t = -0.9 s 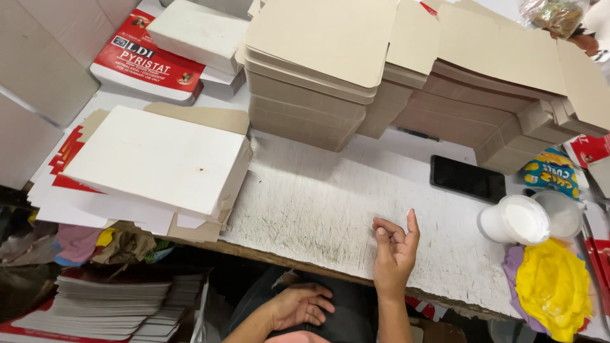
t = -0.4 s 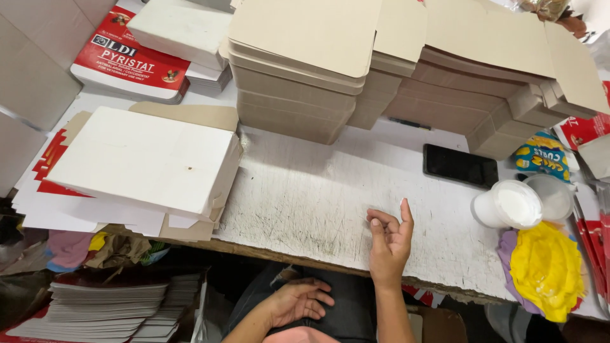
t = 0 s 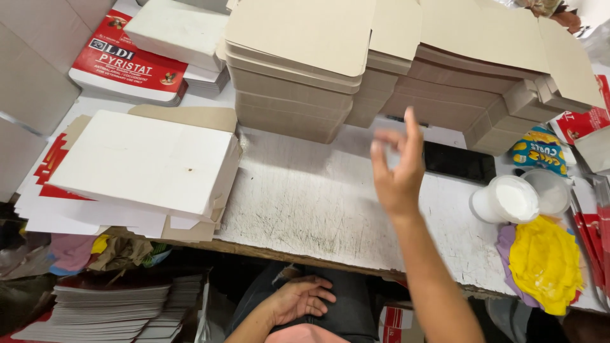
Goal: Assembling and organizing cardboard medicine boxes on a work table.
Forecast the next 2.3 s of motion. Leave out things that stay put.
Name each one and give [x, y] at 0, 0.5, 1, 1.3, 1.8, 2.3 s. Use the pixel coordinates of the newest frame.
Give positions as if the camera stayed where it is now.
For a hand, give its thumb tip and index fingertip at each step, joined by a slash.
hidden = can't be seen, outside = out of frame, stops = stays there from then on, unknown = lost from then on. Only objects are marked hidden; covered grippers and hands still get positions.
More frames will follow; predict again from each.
red Pyristat die-cut cardboard box blank: [396, 30] [385, 30] [240, 235] [340, 238] [351, 265] [342, 266]
left hand: [317, 282]/[329, 286] [314, 296]/[328, 291] [230, 219]/[251, 192] [286, 241]/[292, 204] [318, 241]/[325, 226] [276, 208]/[282, 202]
right hand: [376, 145]/[410, 110] [412, 52]/[421, 11] [305, 304]/[308, 256] [385, 245]/[411, 213] [396, 241]/[427, 214] [376, 240]/[404, 212]

